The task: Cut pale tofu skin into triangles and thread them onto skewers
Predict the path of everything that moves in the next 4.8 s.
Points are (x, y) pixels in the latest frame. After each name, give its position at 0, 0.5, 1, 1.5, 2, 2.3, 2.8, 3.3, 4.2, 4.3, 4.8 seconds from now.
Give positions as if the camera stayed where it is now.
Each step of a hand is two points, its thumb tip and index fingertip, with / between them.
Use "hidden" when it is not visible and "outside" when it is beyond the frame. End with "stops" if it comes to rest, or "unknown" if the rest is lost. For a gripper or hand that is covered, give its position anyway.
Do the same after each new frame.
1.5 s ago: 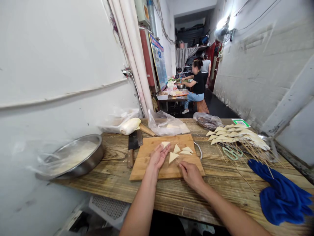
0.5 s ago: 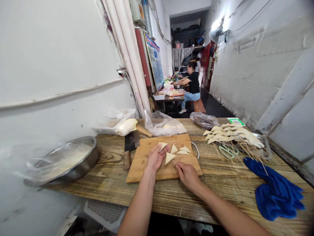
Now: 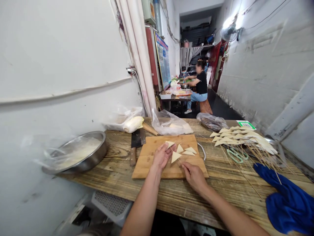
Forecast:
bamboo skewer with tofu: (177, 157) (177, 157) (176, 157) (176, 157) (177, 156) (178, 154) (192, 144) (190, 145) (187, 147) (183, 150) (181, 152)
tofu skin triangle: (170, 144) (171, 144) (170, 145) (170, 145) (173, 145) (175, 146) (190, 135) (188, 136) (183, 139) (179, 141) (177, 143)
tofu skin triangle: (180, 149) (180, 149) (180, 149) (180, 149) (180, 149) (180, 149) (180, 150) (177, 149) (172, 148) (168, 146) (169, 148)
left hand: (169, 144)/(169, 144) (170, 143)/(171, 144) (168, 143)/(168, 143) (168, 144)/(167, 145) (171, 144)/(170, 145) (172, 144)/(173, 144) (181, 154)/(181, 146) unknown
right hand: (183, 166)/(180, 168) (184, 166)/(181, 167) (183, 166)/(179, 166) (184, 167)/(180, 165) (184, 166)/(181, 165) (184, 164)/(181, 164) (196, 153)/(192, 153) (195, 154)/(191, 154) (192, 157)/(188, 157) (189, 159)/(185, 159) (187, 161)/(183, 161)

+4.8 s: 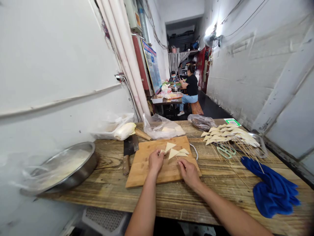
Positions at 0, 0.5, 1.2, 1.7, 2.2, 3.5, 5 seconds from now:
bamboo skewer with tofu: (174, 154) (175, 152) (174, 155) (175, 156) (172, 159) (172, 161) (172, 161)
tofu skin triangle: (170, 146) (172, 144) (168, 147) (169, 146) (169, 150) (166, 155) (166, 155)
tofu skin triangle: (162, 151) (167, 153) hidden hidden hidden (158, 146) (161, 148)
left hand: (163, 152)/(165, 151) (164, 146)/(169, 148) (172, 150)/(173, 150) (172, 149)/(174, 151) (167, 147)/(169, 147) (156, 148)/(156, 146) (159, 148)/(159, 146)
right hand: (180, 163)/(177, 163) (181, 162)/(178, 162) (178, 164)/(175, 164) (179, 163)/(175, 163) (177, 166)/(174, 167) (177, 167)/(174, 170) (177, 167)/(174, 170)

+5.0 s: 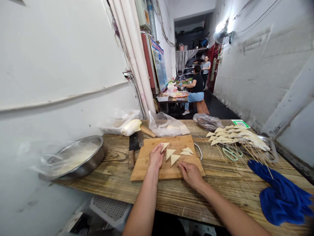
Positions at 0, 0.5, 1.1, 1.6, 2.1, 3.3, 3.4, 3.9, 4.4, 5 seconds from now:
bamboo skewer with tofu: (175, 159) (176, 159) (176, 157) (177, 157) (175, 159) (175, 158) (175, 158) (197, 140) (224, 136) hidden
tofu skin triangle: (170, 153) (170, 152) (172, 150) (173, 150) (170, 152) (171, 152) (170, 152) (194, 132) hidden hidden
tofu skin triangle: (165, 146) (167, 147) (167, 145) (168, 144) (166, 146) (167, 146) (167, 147) (191, 127) hidden hidden
left hand: (163, 145)/(163, 143) (165, 146)/(166, 143) (169, 147)/(170, 145) (171, 148)/(172, 146) (164, 144)/(167, 144) (165, 145)/(167, 144) (165, 146)/(168, 144) (162, 146)/(161, 143) (186, 158)/(188, 151) (184, 156)/(186, 153)
right hand: (181, 165)/(178, 168) (181, 165)/(179, 169) (182, 163)/(178, 165) (182, 163)/(179, 167) (181, 164)/(178, 167) (181, 164)/(178, 167) (181, 165)/(178, 168) (203, 147)/(201, 149) (231, 141)/(229, 141) (178, 137)/(177, 129)

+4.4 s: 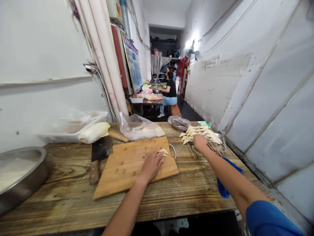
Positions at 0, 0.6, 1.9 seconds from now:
clear plastic bag: (140, 127) (135, 126) (155, 126)
left hand: (161, 159)/(163, 152) (159, 157)/(161, 154) (148, 136)/(153, 130)
right hand: (198, 138)/(196, 139) (153, 139)/(152, 131) (174, 130)/(173, 121)

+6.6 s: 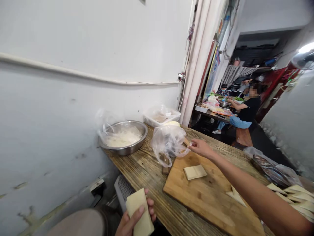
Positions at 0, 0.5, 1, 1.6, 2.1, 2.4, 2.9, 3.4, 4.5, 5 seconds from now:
clear plastic bag: (168, 142) (151, 143) (151, 144) (144, 145) (144, 145) (144, 145) (140, 147) stops
stack of tofu skin sheets: (140, 212) outside (59, 198) (119, 129) (129, 141) (131, 141) (154, 174) (232, 229) (262, 231) (255, 231)
cleaver with wooden handle: (166, 168) (166, 168) (166, 168) (166, 168) (166, 168) (166, 168) (172, 145) (216, 158) outside outside
large steel bowl: (124, 137) (124, 137) (124, 137) (129, 126) (132, 127) stops
left hand: (146, 205)/(146, 192) outside/(126, 219) (111, 179)/(114, 169) (132, 125)/(131, 124) (136, 135)/(134, 133) (136, 136)/(136, 134) (158, 164)/(158, 165) (201, 200)/(198, 195) (219, 208)/(215, 193) (212, 205)/(210, 191)
right hand: (189, 146)/(189, 140) (145, 155)/(152, 145) (144, 160)/(147, 145) (129, 164)/(130, 153) unknown

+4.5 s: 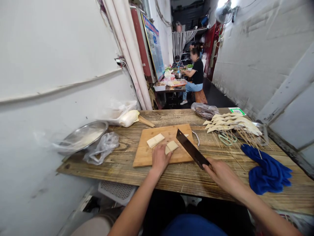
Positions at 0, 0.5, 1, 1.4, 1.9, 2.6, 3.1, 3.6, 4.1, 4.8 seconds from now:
stack of tofu skin sheets: (171, 147) (166, 149) (159, 152) (155, 153) (155, 153) (162, 149) (169, 143) stops
stack of tofu skin sheets: (156, 140) (156, 140) (156, 140) (156, 140) (156, 140) (156, 140) (159, 137) (155, 142) (151, 147) (150, 148)
cleaver with wooden handle: (192, 149) (185, 150) (177, 153) (174, 153) (173, 154) (190, 155) (198, 152) (175, 162) (174, 159) (175, 159)
left hand: (173, 152)/(170, 145) (168, 153)/(166, 146) (165, 154)/(164, 148) (164, 154)/(163, 148) (165, 154)/(164, 148) (168, 153)/(167, 145) (161, 143)/(160, 135) unknown
right hand: (205, 164)/(205, 167) (199, 163)/(199, 164) (191, 162)/(192, 164) (188, 162)/(190, 163) (187, 164)/(188, 165) (205, 164)/(205, 169) (211, 166)/(210, 171) (189, 168)/(190, 173) (187, 166)/(186, 170) (187, 167)/(186, 169)

